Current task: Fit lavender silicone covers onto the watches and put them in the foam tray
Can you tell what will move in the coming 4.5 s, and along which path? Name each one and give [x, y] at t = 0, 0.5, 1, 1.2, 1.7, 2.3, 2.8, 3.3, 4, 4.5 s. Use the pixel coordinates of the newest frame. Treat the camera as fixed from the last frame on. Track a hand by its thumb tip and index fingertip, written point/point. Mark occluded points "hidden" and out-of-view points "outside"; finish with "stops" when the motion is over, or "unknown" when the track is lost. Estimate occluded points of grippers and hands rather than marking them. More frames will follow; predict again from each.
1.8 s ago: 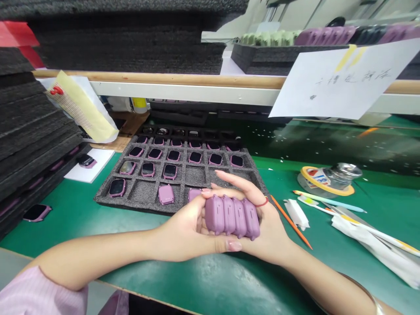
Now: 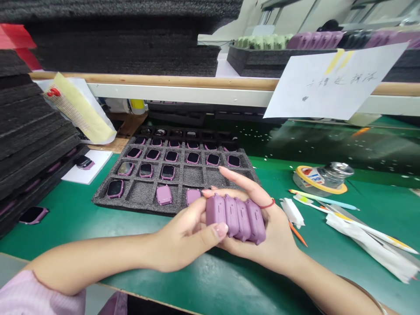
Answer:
lavender smartwatch: [257, 222] [252, 230] [253, 232] [251, 230] [248, 226] [244, 228] [242, 225] [240, 224] [230, 224] [229, 226]
lavender smartwatch: [243, 220] [239, 227] [239, 228] [237, 227] [235, 224] [231, 225] [229, 222] [229, 222] [219, 222] [218, 224]
lavender smartwatch: [230, 216] [227, 223] [227, 224] [225, 223] [223, 220] [220, 221] [218, 219] [217, 219] [207, 221] [207, 224]
lavender smartwatch: [216, 213] [212, 220] [213, 220] [211, 219] [209, 218] [207, 217] [206, 217] [206, 216] [197, 221] [195, 225]
left hand: [228, 222]/[233, 211] [207, 197]/[228, 203] [208, 198]/[229, 206] [209, 196]/[231, 203] [207, 191]/[223, 197] [207, 189]/[226, 209] [206, 188]/[225, 205] [207, 188]/[223, 207] [239, 249]/[230, 210] [233, 243]/[233, 213]
right hand: [210, 229]/[217, 168] [203, 235]/[219, 171] [202, 236]/[220, 170] [202, 235]/[222, 169] [204, 232]/[223, 167] [205, 233]/[225, 172] [204, 231]/[223, 172] [205, 229]/[222, 171] [218, 255]/[227, 170] [231, 186]/[204, 178]

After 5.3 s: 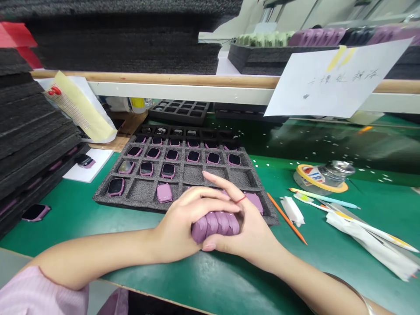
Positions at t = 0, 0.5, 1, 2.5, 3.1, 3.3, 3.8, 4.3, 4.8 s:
lavender smartwatch: [234, 224] [242, 220] [241, 220] [232, 229] [230, 212] [213, 220] [200, 214] [198, 218] [195, 222]
lavender smartwatch: [223, 223] [230, 217] [229, 217] [219, 227] [218, 211] [203, 208] [189, 214] [185, 218] [180, 223]
lavender smartwatch: [212, 224] [219, 213] [218, 213] [207, 227] [207, 212] [195, 207] [181, 215] [178, 219] [174, 224]
lavender smartwatch: [199, 228] [206, 211] [206, 209] [195, 228] [196, 213] [186, 206] [173, 215] [172, 218] [168, 224]
left hand: [236, 246]/[241, 208] [244, 256]/[224, 181] [221, 212]/[222, 202] [231, 248]/[230, 211] [230, 245]/[218, 179] [223, 229]/[215, 193] [191, 199]/[207, 206] [185, 203]/[216, 208] [181, 197]/[215, 222]
right hand: [197, 245]/[203, 174] [202, 230]/[226, 165] [205, 223]/[226, 167] [242, 189]/[210, 171] [191, 228]/[203, 156] [193, 219]/[199, 161] [199, 223]/[206, 226] [212, 230]/[220, 191] [196, 231]/[194, 201]

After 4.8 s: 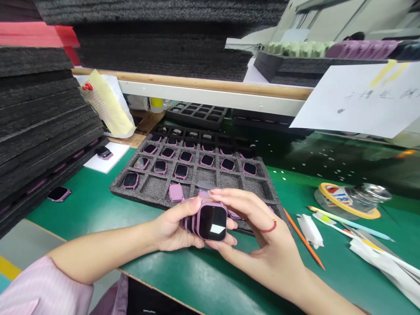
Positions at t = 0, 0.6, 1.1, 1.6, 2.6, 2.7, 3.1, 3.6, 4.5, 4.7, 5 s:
lavender smartwatch: [213, 222] [213, 221] [210, 219] [212, 217] [230, 183] stops
lavender smartwatch: [196, 221] [196, 222] [195, 220] [196, 221] [208, 216] [207, 215] [208, 218] [209, 220] [217, 233] [218, 231] [215, 228]
lavender smartwatch: [189, 221] [189, 222] [189, 218] [188, 220] [194, 219] [194, 217] [193, 219] [193, 219] [200, 233] [200, 231] [198, 229]
lavender smartwatch: [183, 220] [183, 221] [184, 214] [184, 218] [187, 220] [187, 219] [186, 219] [186, 220] [192, 233] [192, 231] [189, 224]
left hand: [200, 196]/[230, 225] [199, 198]/[221, 210] [205, 202]/[219, 209] [199, 195]/[226, 219] [209, 193]/[219, 217] [208, 191]/[218, 213] [207, 193]/[226, 210] [208, 195]/[225, 211] [218, 207]/[228, 226] [216, 203]/[233, 224] [217, 213]/[229, 223]
right hand: [209, 232]/[211, 202] [260, 247]/[230, 232] [208, 233]/[203, 206] [211, 229]/[212, 200] [206, 228]/[211, 226] [209, 223]/[211, 224] [266, 187]/[267, 195] [243, 206]/[241, 206] [213, 206]/[215, 225] [226, 195]/[215, 207] [210, 227]/[213, 218]

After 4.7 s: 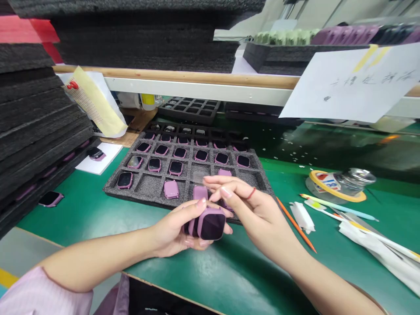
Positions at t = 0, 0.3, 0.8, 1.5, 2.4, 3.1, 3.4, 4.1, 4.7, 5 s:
lavender smartwatch: [212, 225] [209, 222] [205, 222] [207, 224] [207, 230] [209, 227] [203, 222] [201, 216] [200, 221] [204, 216]
lavender smartwatch: [194, 226] [192, 225] [189, 223] [189, 227] [191, 230] [191, 227] [188, 222] [185, 219] [186, 216] [187, 221]
lavender smartwatch: [187, 227] [183, 220] [181, 223] hidden hidden hidden [180, 224] [176, 220] [179, 221] [180, 222]
left hand: [209, 197]/[227, 216] [210, 207]/[223, 216] [204, 195]/[216, 219] [209, 195]/[216, 218] [216, 200]/[221, 228] [212, 195]/[221, 222] [201, 190]/[220, 214] [197, 189]/[212, 213] [204, 197]/[210, 217] [201, 190]/[209, 210]
right hand: [219, 189]/[209, 202] [204, 221]/[207, 213] [200, 220]/[203, 213] [203, 220]/[206, 216] [206, 215]/[216, 218] [206, 199]/[208, 213] [228, 188]/[228, 179] [245, 235]/[210, 224] [195, 235]/[195, 199] [204, 230]/[203, 198]

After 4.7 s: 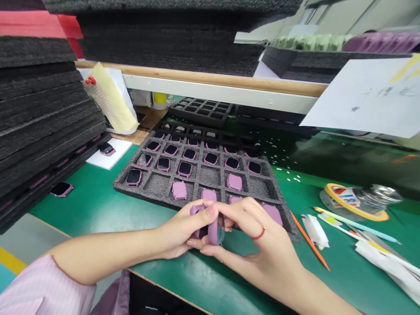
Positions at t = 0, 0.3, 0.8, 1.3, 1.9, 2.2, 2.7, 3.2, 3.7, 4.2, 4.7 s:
lavender smartwatch: [215, 225] [219, 221] [261, 180] [255, 181] [259, 185] [262, 188] stops
lavender smartwatch: [199, 219] [199, 223] [203, 214] [213, 219] [215, 217] [213, 213] [214, 217] stops
lavender smartwatch: [191, 223] [192, 224] [194, 219] [198, 219] [197, 222] [196, 219] [195, 221] [195, 221] [195, 220] [196, 221] [199, 219]
left hand: [221, 201]/[222, 222] [217, 194]/[222, 214] [215, 190]/[220, 209] [218, 193]/[231, 211] [215, 186]/[230, 216] [214, 187]/[220, 212] [209, 184]/[233, 211] [208, 186]/[233, 212] [209, 186]/[232, 212] [214, 191]/[230, 213] [221, 196]/[222, 221]
right hand: [207, 239]/[210, 202] [216, 235]/[219, 202] [258, 185]/[256, 173] [256, 186]/[248, 171] [234, 214]/[230, 195] [217, 223]/[219, 227] [213, 234]/[224, 195] [212, 229]/[216, 198] [213, 231]/[218, 194] [249, 241]/[224, 235] [207, 239]/[210, 201]

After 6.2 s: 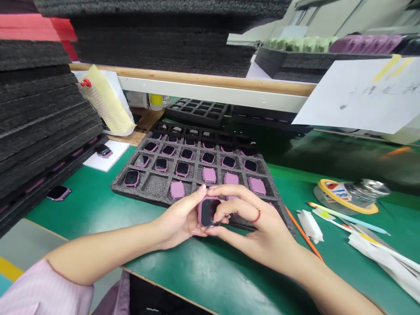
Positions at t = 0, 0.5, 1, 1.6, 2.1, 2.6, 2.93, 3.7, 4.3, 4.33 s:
lavender smartwatch: [209, 212] [213, 215] [211, 217] [211, 216] [210, 216] [209, 211] [208, 210] [151, 185] stops
lavender smartwatch: [182, 169] [182, 169] [182, 169] [182, 169] [182, 169] [182, 169] [182, 169] [179, 171] [162, 163] [159, 164]
lavender smartwatch: [131, 178] [131, 178] [131, 178] [131, 178] [131, 178] [131, 178] [131, 178] [127, 182] [130, 173] [132, 166]
left hand: [211, 182]/[225, 210] [212, 182]/[232, 214] [205, 182]/[233, 214] [208, 183]/[222, 214] [212, 187]/[211, 216] [209, 182]/[222, 209] [208, 182]/[214, 208] [137, 171]/[135, 172] [138, 172]/[131, 174] [138, 167]/[132, 169]
right hand: [209, 226]/[213, 222] [244, 204]/[249, 204] [206, 232]/[210, 198] [245, 227]/[229, 221] [219, 230]/[212, 226] [211, 223]/[210, 195] [211, 221]/[213, 195] [180, 176]/[178, 169] [158, 167]/[158, 158] [156, 167]/[156, 158]

